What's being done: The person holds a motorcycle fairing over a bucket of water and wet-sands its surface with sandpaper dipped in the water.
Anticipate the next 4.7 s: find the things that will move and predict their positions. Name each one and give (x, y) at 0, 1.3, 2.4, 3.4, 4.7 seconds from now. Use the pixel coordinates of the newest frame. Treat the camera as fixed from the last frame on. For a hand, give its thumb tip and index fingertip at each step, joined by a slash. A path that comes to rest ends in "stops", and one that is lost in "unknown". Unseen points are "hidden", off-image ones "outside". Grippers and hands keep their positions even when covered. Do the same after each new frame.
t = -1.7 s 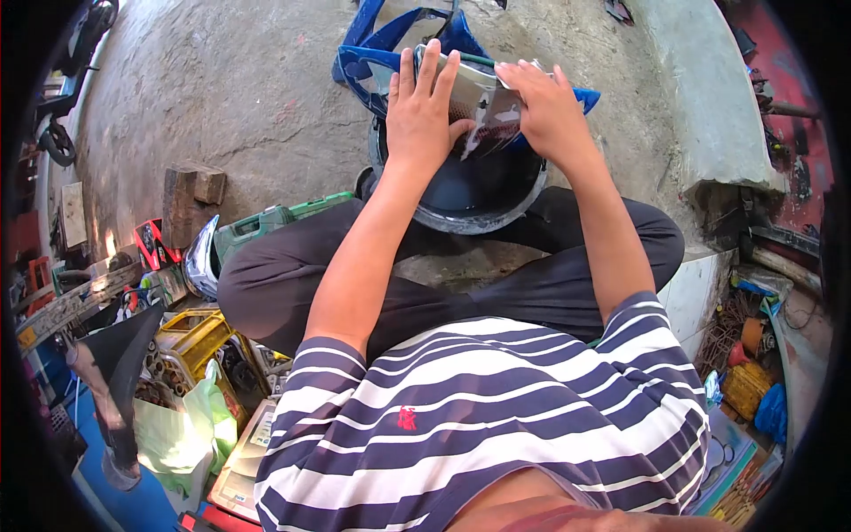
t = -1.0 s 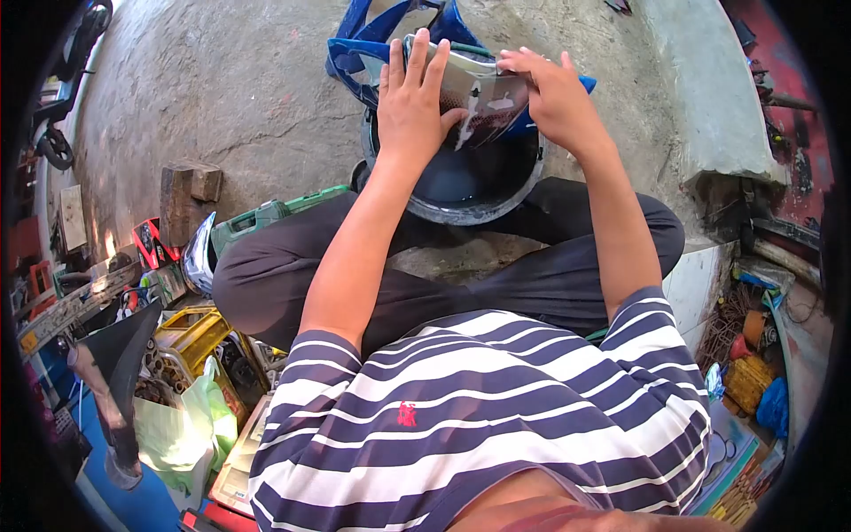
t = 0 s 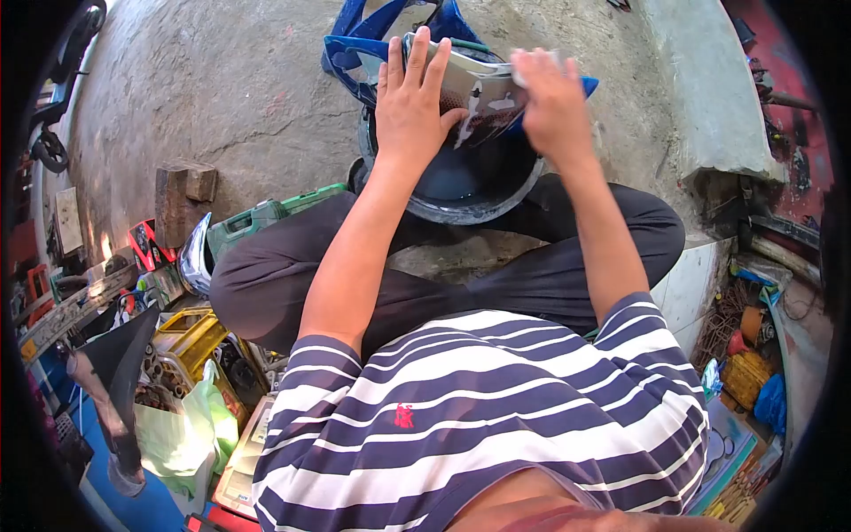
reddish-brown sandpaper piece: (535, 69) (542, 70) (544, 59) (494, 79) (527, 67)
right hand: (529, 89)/(507, 57) (536, 91)/(527, 61) (531, 80)/(524, 55) (517, 94)/(503, 71) (529, 95)/(518, 69)

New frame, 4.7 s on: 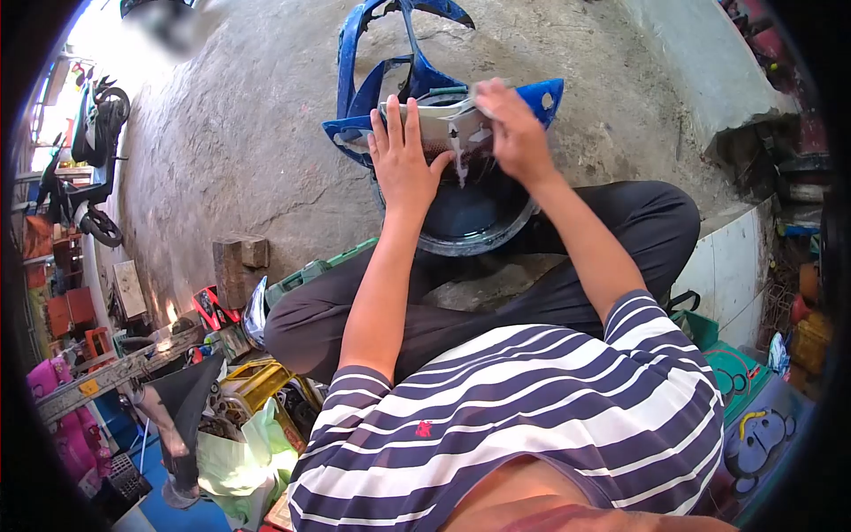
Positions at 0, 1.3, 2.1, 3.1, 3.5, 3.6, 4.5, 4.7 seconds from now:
blue and silver motorcycle fairing: (453, 130) (454, 144) (449, 149) (448, 150) (449, 149) (449, 148) stops
reddish-brown sandpaper piece: (484, 98) (512, 173) hidden (470, 201) (463, 220) (467, 214) (566, 150) (555, 147)
left hand: (448, 156)/(411, 99) (439, 162)/(412, 110) (432, 174)/(404, 117) (433, 172)/(406, 116) (433, 173)/(405, 117) (434, 173)/(405, 116) (434, 161)/(411, 107) (432, 161)/(406, 105)
right hand: (496, 123)/(475, 104) (514, 180)/(498, 166) (474, 213)/(473, 196) (469, 206)/(472, 205) (470, 216)/(467, 213) (473, 208)/(467, 207) (567, 148)/(567, 139) (554, 145)/(556, 135)

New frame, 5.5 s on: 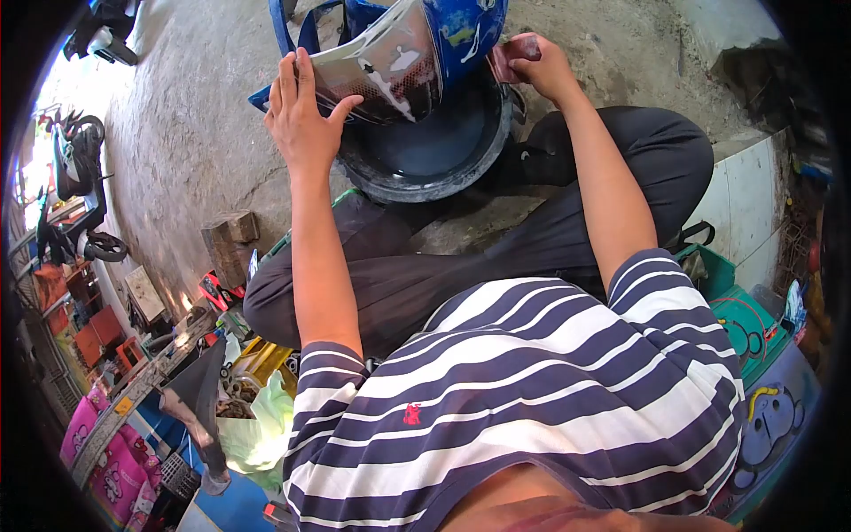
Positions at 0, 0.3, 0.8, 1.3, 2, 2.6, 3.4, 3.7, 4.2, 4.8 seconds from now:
blue and silver motorcycle fairing: (370, 70) (367, 68) (367, 67) (380, 72) (388, 83) (381, 89) stops
reddish-brown sandpaper piece: (513, 57) (511, 57) (507, 54) (508, 62) (497, 80) stops
left hand: (360, 96)/(303, 50) (358, 94)/(301, 48) (358, 94)/(300, 47) (366, 99)/(310, 51) (331, 109)/(287, 80) (337, 133)/(293, 100) (370, 130)/(333, 89) stops
right hand: (511, 61)/(510, 43) (514, 63)/(513, 44) (502, 62)/(504, 32) (499, 60)/(503, 43) (466, 124)/(472, 119) (453, 149)/(456, 147) (396, 41)/(392, 58) (452, 9)/(441, 18) (458, 147)/(463, 138) (423, 73)/(427, 92)

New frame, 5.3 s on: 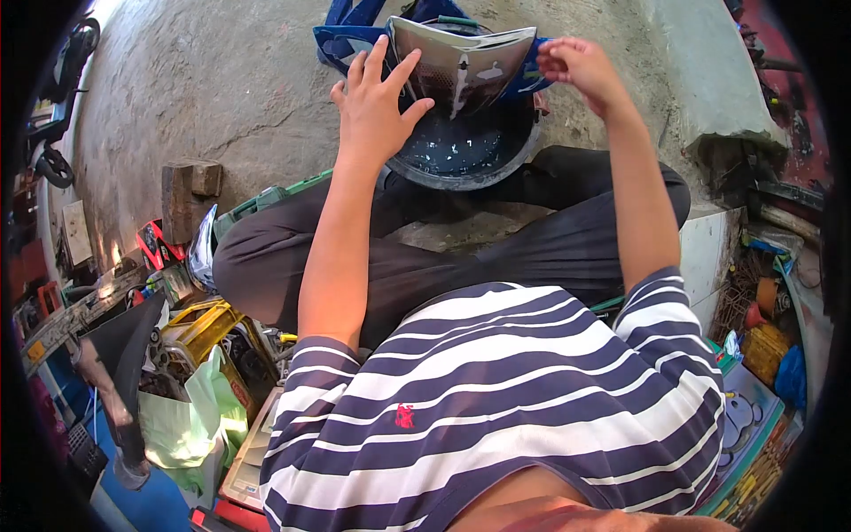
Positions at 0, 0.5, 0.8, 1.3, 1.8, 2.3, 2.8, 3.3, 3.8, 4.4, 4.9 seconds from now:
reddish-brown sandpaper piece: (540, 104) (540, 104) (540, 104) (540, 104) (540, 104) (540, 104) (540, 104) (540, 104) (540, 104) (567, 89) (590, 67)
right hand: (548, 51)/(535, 53) (463, 152)/(462, 150) (442, 149)/(446, 159) (477, 20)/(465, 32) (480, 147)/(476, 148) (458, 142)/(460, 155) (520, 17)/(512, 11) (500, 94)/(504, 47) (549, 95)/(547, 93) (566, 81)/(574, 76) (568, 66)/(573, 58)

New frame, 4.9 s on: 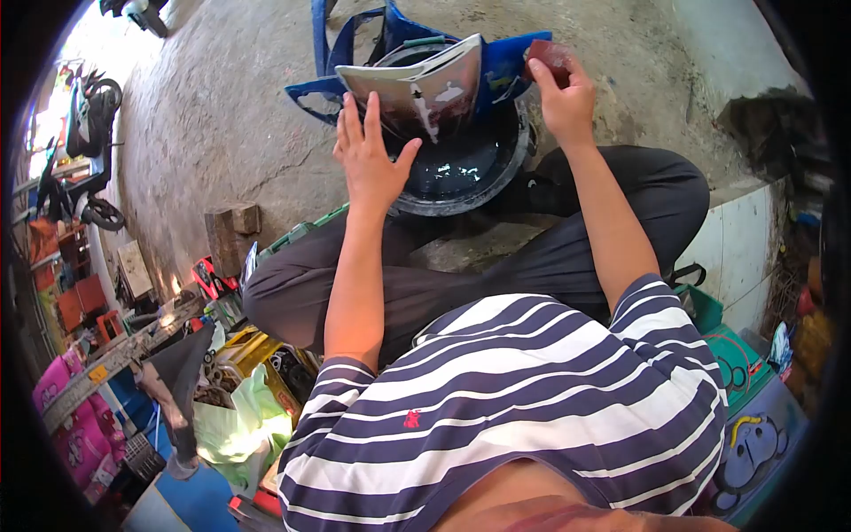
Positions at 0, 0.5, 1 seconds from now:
reddish-brown sandpaper piece: (548, 61) (527, 62) outside
left hand: (415, 142)/(372, 94) (366, 152)/(356, 98) (331, 136)/(343, 80)
right hand: (532, 64)/(537, 53) (529, 61)/(517, 41) outside

